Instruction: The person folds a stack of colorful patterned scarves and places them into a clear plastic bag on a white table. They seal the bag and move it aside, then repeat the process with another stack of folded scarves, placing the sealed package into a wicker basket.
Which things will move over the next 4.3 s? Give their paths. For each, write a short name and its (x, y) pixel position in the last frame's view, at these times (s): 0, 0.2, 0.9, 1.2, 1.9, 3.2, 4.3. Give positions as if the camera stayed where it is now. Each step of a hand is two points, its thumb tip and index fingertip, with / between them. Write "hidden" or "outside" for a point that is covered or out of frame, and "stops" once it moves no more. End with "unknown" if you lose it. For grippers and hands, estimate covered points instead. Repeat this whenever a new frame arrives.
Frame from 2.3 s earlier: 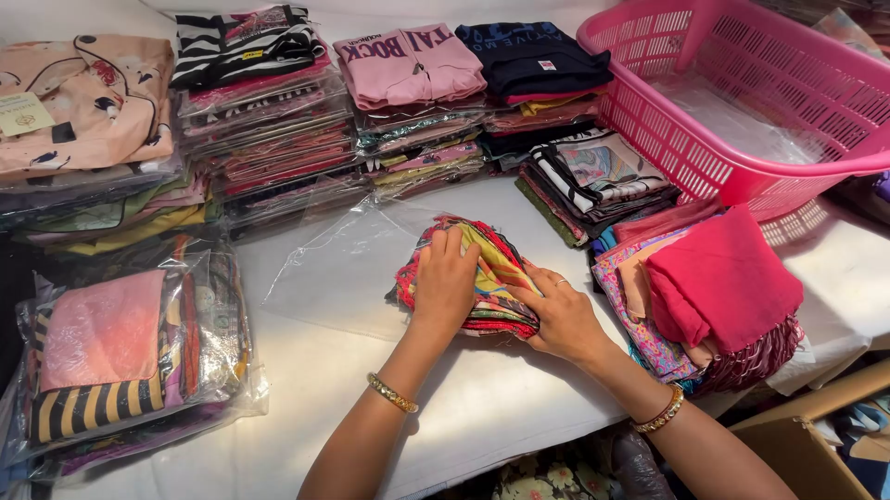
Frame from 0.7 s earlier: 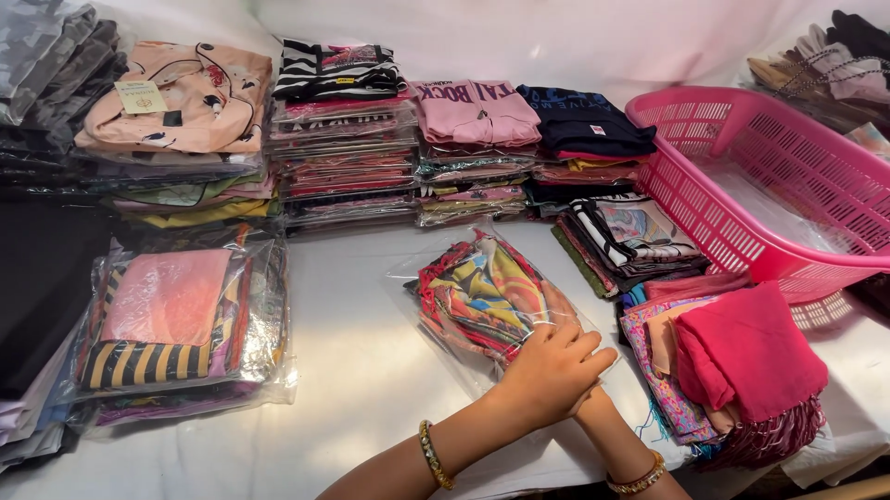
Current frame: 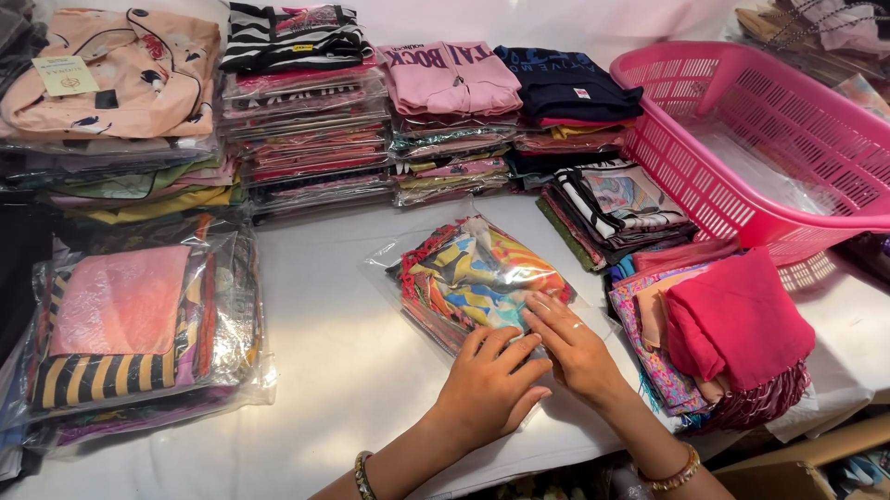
left hand: (546, 397)/(546, 366) (540, 393)/(542, 360) (513, 364)/(540, 318) (520, 355)/(547, 304) (518, 340)/(538, 310) (536, 354)/(560, 320) (537, 358)/(556, 332)
right hand: (554, 340)/(536, 302) (532, 337)/(519, 293) (544, 350)/(525, 314) (525, 337)/(500, 301) (540, 347)/(514, 325) (460, 323)/(417, 299) (477, 323)/(466, 265)

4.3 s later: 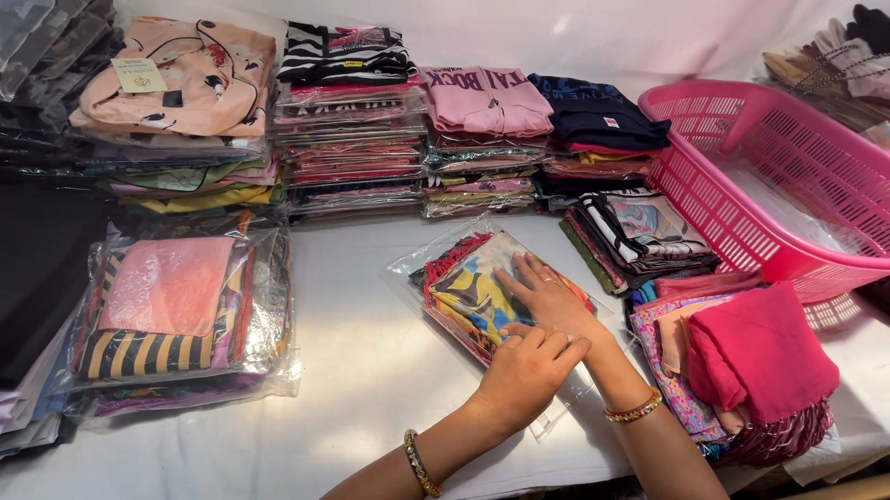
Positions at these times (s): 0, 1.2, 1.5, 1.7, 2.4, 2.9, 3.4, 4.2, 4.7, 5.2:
stack of folded colorful floral scarves: (498, 297) (487, 275) (492, 272) (492, 272) (480, 278) (487, 279) (490, 284) (494, 277) (502, 268) (498, 290)
clear plastic bag: (509, 314) (511, 303) (510, 301) (515, 304) (499, 317) (501, 316) (495, 326) (499, 313) (502, 281) (498, 296)
left hand: (560, 364)/(581, 340) (564, 375)/(582, 355) (560, 374)/(578, 353) (561, 356)/(576, 326) (506, 301)/(495, 253) (500, 302)/(489, 259) (419, 307)/(405, 267) (427, 347)/(436, 306) (424, 312)/(433, 299) (428, 343)/(442, 328)
right hand: (500, 329)/(493, 272) (511, 339)/(472, 302) (539, 362)/(512, 318) (559, 393)/(536, 350) (498, 292)/(496, 251) (522, 290)/(522, 251) (551, 294)/(554, 266) (568, 341)/(560, 304) (566, 319)/(561, 300) (577, 347)/(566, 334)

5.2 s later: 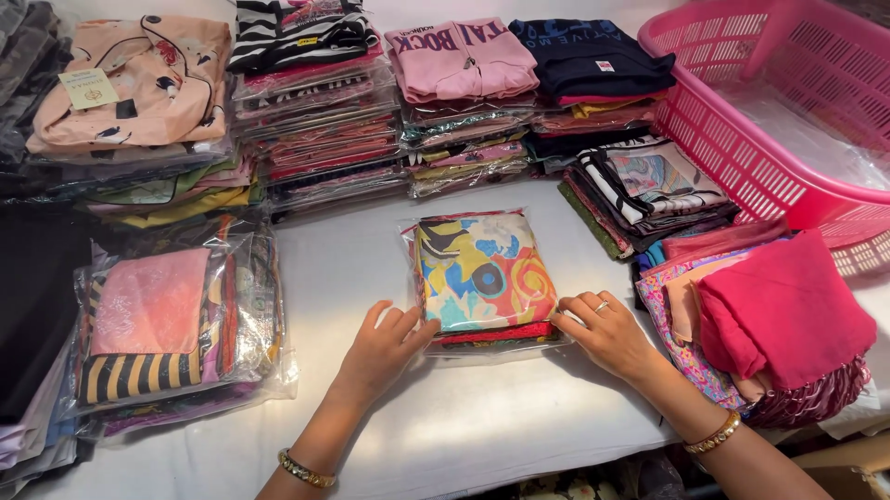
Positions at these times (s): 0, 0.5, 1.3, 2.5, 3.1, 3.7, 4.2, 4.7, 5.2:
stack of folded colorful floral scarves: (485, 278) (486, 282) (270, 176) (193, 305) (162, 309) (165, 304) (165, 304) hidden hidden
clear plastic bag: (485, 285) (487, 290) (270, 189) (191, 315) (162, 320) (169, 308) (169, 308) hidden hidden
left hand: (417, 340)/(428, 324) (405, 305)/(393, 299) (182, 256)/(146, 182) (230, 281)/(206, 245) (218, 284)/(176, 218) (454, 397)/(449, 328) (446, 378)/(441, 326) (420, 326)/(417, 297) (408, 331)/(408, 298)
right hand: (578, 329)/(564, 316) (581, 295)/(571, 283) (341, 257)/(351, 177) (354, 332)/(349, 280) (534, 411)/(494, 361) (785, 373)/(775, 297) (885, 191)/outside (742, 173)/(749, 139) (740, 120)/(747, 113)

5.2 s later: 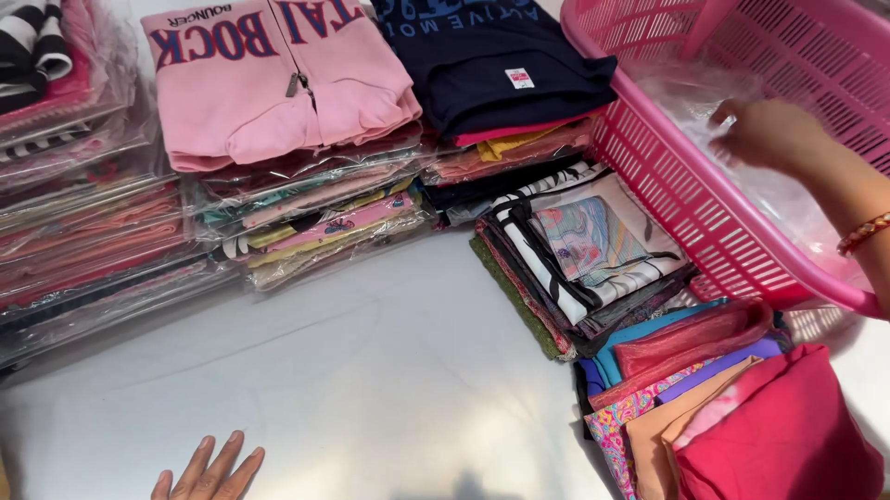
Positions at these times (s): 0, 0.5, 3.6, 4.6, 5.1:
clear plastic bag: (709, 132) (831, 80) (769, 168) (771, 142) (799, 73)
right hand: (710, 144)/(716, 131) (849, 42)/(806, 61) (767, 183)/(808, 205) (777, 133)/(792, 145) outside

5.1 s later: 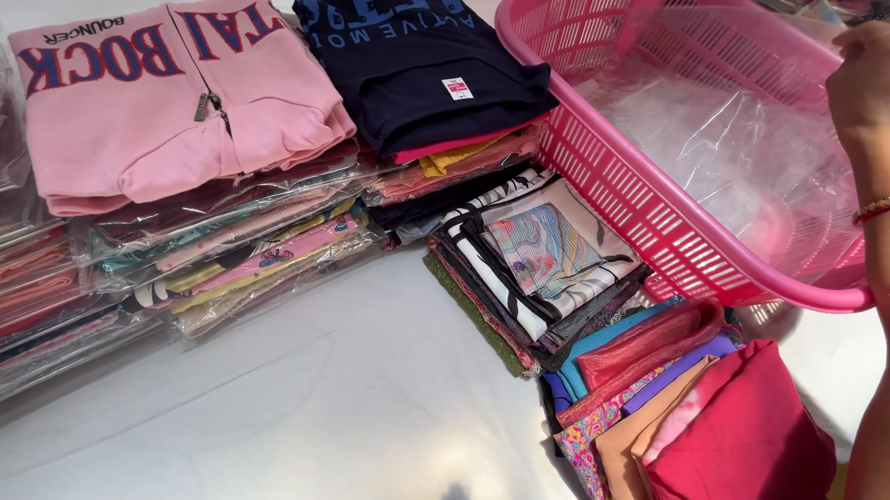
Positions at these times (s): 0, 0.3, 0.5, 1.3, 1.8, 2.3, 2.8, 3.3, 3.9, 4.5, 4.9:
clear plastic bag: (744, 69) (778, 36) outside outside outside outside outside outside outside stops
stack of folded black-and-white and dark patterned scarves: (540, 264) (540, 264) (540, 264) (540, 264) (540, 264) (540, 264) (540, 264) (540, 264) (565, 261) (533, 282) (405, 461)
right hand: (841, 63)/(836, 57) outside outside (432, 494)/outside outside/(368, 487) outside/(363, 488) (373, 447)/(350, 441) outside (494, 348)/(518, 257) (512, 342)/(500, 284) outside

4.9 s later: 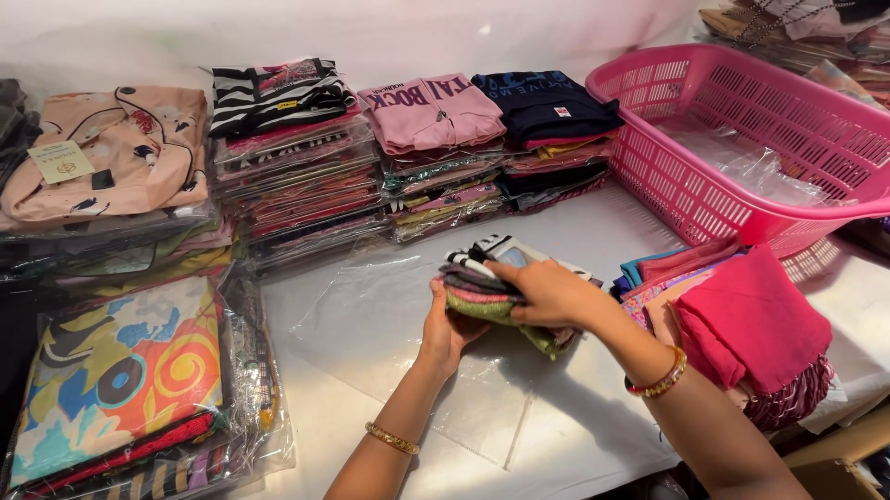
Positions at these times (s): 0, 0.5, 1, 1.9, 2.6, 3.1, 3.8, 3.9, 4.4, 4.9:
stack of folded black-and-white and dark patterned scarves: (517, 292) (512, 315) (505, 309) (500, 313) (505, 312) (504, 313) (507, 311) (505, 313) (503, 312) (506, 297)
left hand: (431, 284)/(470, 283) (462, 339)/(457, 334) (493, 356)/(452, 337) (485, 357)/(447, 335) (482, 361)/(439, 339) (482, 369)/(442, 341) (474, 319)/(475, 305) (470, 321)/(467, 308) (459, 321)/(432, 307) (454, 306)/(414, 294)
right hand: (516, 315)/(486, 258) (536, 266)/(549, 221) (525, 300)/(537, 261) (520, 302)/(518, 255) (496, 339)/(495, 269) (520, 316)/(507, 289) (535, 292)/(520, 279) (534, 292)/(518, 281) (531, 297)/(517, 281) (568, 248)/(558, 239)

